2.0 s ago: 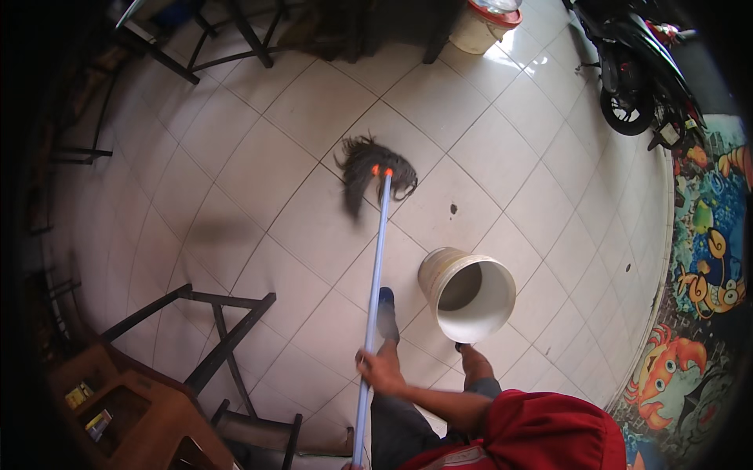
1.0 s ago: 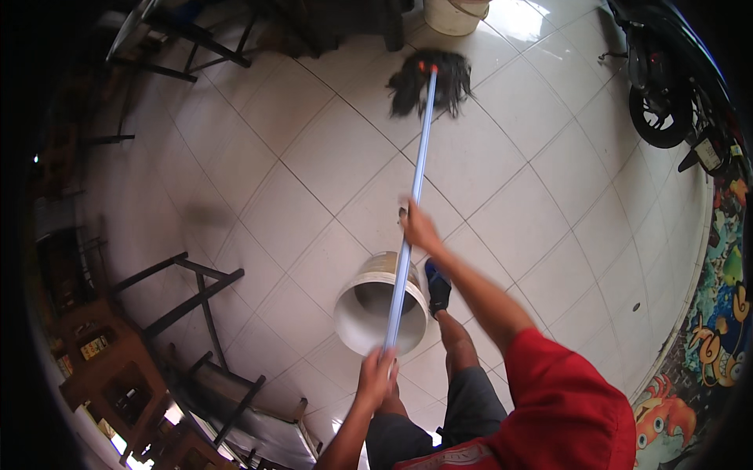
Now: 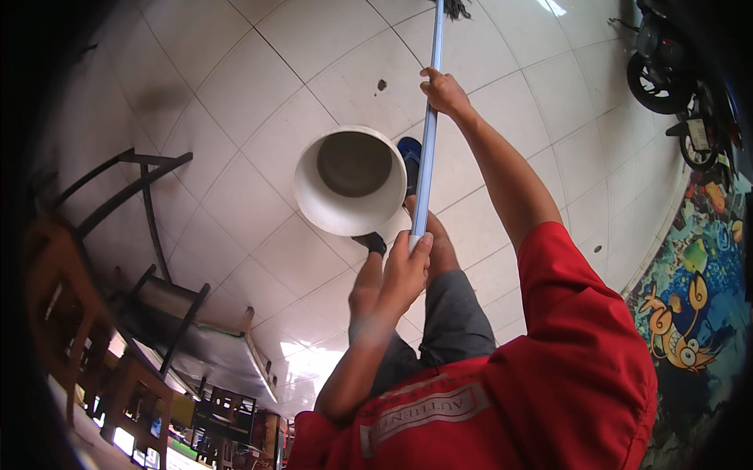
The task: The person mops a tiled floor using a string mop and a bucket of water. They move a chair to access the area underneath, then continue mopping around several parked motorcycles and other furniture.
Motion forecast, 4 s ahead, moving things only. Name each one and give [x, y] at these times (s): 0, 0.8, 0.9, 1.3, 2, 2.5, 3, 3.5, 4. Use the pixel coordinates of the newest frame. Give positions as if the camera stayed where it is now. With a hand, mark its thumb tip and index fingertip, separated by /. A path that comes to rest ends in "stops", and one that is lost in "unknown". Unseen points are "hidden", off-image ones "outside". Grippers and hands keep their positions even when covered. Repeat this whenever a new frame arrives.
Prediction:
string mop with light blue handle: [431, 123] [444, 211] [470, 168] [452, 197] [457, 169] [459, 144] [406, 154] [438, 222] [340, 252]
white plastic bucket: [351, 180] [351, 180] [351, 180] [351, 180] [351, 180] [350, 180] [368, 238] [373, 288] [358, 322]
left hand: [421, 249]/[420, 255] [433, 370]/[432, 371] [467, 319]/[471, 323] [465, 362]/[473, 364] [381, 210]/[379, 215] [372, 217]/[370, 216] [369, 280]/[363, 272] [368, 320]/[362, 313] [368, 348]/[366, 342]
right hand: [420, 94]/[420, 79] [430, 233]/[429, 215] [454, 178]/[468, 149] [445, 244]/[457, 216] [548, 286]/[549, 270] [568, 236]/[566, 219] [522, 218]/[518, 200] [546, 320]/[545, 309] [440, 293]/[437, 277]

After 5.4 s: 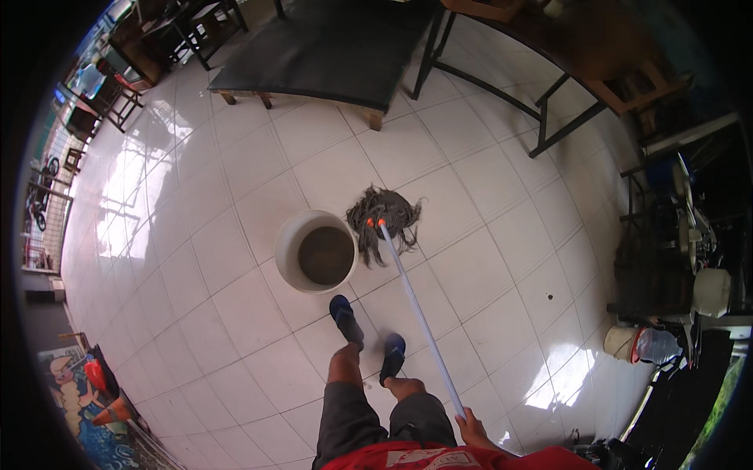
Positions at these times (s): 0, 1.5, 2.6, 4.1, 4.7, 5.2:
string mop with light blue handle: [416, 308] [466, 229] [516, 298] [550, 435] [577, 384] [657, 176]
left hand: [325, 462]/[323, 461] [252, 303]/[255, 297] [277, 355]/[276, 345] [489, 443]/[505, 433] [564, 414]/[583, 399] [664, 104]/[650, 113]
right hand: [457, 416]/[464, 408] [454, 323]/[458, 314] [472, 375]/[479, 367] outside [559, 393]/[559, 382] [529, 383]/[527, 382]

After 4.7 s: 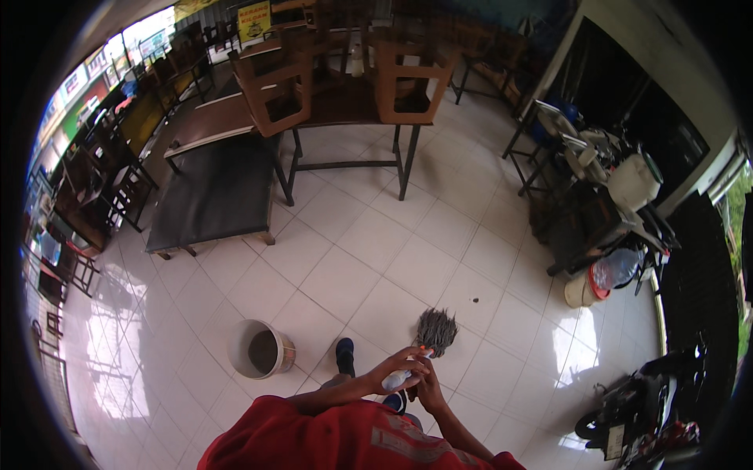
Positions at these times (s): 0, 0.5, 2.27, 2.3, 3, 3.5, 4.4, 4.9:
string mop with light blue handle: [424, 356] [273, 225] [215, 263] [215, 259] [228, 187] [236, 175] [244, 196] [248, 208]
clear plastic bottle with red cap: hidden hidden [348, 60] [348, 60] [348, 60] [352, 67] [348, 78] [296, 123]
left hand: [419, 383]/[428, 365] [271, 180]/[270, 192] [242, 263]/[238, 261] [244, 259]/[240, 257] [237, 194]/[236, 190] [262, 189]/[249, 189] [259, 203]/[252, 207] [259, 205]/[257, 208]
right hand: [415, 370]/[414, 362] [433, 376]/[435, 376] [335, 211]/[338, 213] [332, 211]/[335, 214] [338, 74]/[338, 75] [350, 53]/[355, 47] [346, 75]/[352, 72] [295, 111]/[302, 108]

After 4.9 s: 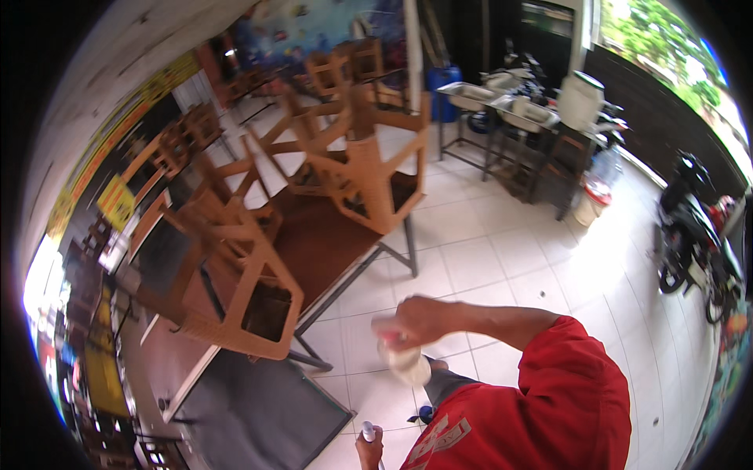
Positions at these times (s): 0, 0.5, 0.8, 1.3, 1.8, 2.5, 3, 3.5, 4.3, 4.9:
string mop with light blue handle: [372, 442] outside outside [598, 444] [664, 375] [673, 339] [658, 307] [663, 273] [648, 257] [638, 214]
clear plastic bottle with red cap: [404, 356] outside [600, 467] [682, 406] [697, 341] [708, 324] [711, 282] [702, 248] [695, 197] [680, 185]
left hand: [379, 429]/[377, 432] [432, 467]/[423, 452] outside/[510, 458] [602, 432]/[603, 412] [669, 368]/[668, 360] [676, 335]/[673, 331] [662, 304]/[657, 309] [661, 257]/[658, 260] [652, 257]/[649, 260] [640, 213]/[638, 215]
right hand: [393, 349]/[389, 333] outside outside/[615, 466] [687, 417]/[711, 386] [695, 356]/[707, 330] [709, 317]/[704, 319] [713, 274]/[706, 280] [703, 240]/[698, 245] [696, 191]/[693, 195] [680, 178]/[677, 183]

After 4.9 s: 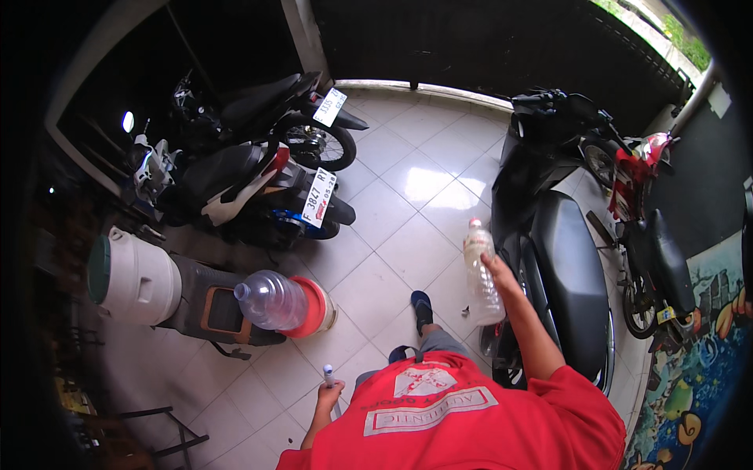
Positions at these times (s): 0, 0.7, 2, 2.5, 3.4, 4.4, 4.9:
string mop with light blue handle: [333, 394] hidden hidden hidden [364, 238] [484, 285] [465, 325]
clear plastic bottle with red cap: [482, 274] [468, 171] [431, 91] [341, 50] [415, 104] [358, 224] [341, 304]
left hand: [342, 384]/[342, 385] [364, 332]/[363, 334] [375, 187]/[374, 193] [391, 175]/[388, 181] [359, 250]/[362, 260] [519, 307]/[518, 302] [476, 345]/[475, 342]
right hand: [484, 253]/[476, 258] [468, 150]/[459, 162] [428, 93]/[432, 88] [344, 53]/[343, 47] [404, 106]/[410, 109] [356, 235]/[355, 239] [349, 315]/[344, 321]

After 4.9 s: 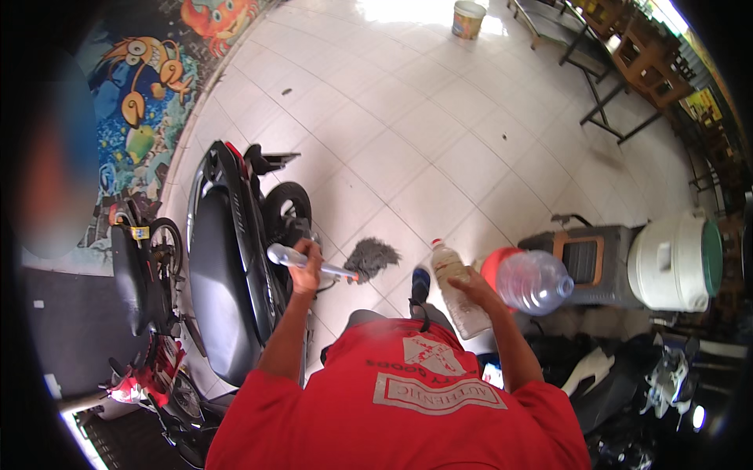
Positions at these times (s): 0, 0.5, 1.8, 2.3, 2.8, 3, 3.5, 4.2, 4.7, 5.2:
string mop with light blue handle: [326, 269] [323, 223] [335, 142] [311, 107] [300, 81] [301, 66] [275, 61] [243, 95] [205, 103] [182, 141]
clear plastic bottle with red cap: [459, 290] [477, 191] [397, 45] [346, 21] [322, 8] [291, 23] [189, 65] [186, 124] [148, 171] [156, 176]
left hand: [315, 248]/[316, 251] [308, 214]/[312, 219] [352, 122]/[341, 123] [320, 81]/[312, 85] [307, 61]/[298, 68] [309, 48]/[299, 55] [273, 45]/[264, 55] [232, 84]/[228, 95] [193, 104]/[193, 111] [170, 147]/[170, 154]
right hand: [449, 279]/[456, 272] [475, 173]/[474, 182] [386, 41]/[389, 47] [337, 19]/[339, 25] [314, 4]/[319, 12] [296, 21]/[286, 25] [197, 61]/[179, 67] [182, 130]/[187, 133] [143, 176]/[149, 180] [149, 186]/[159, 181]

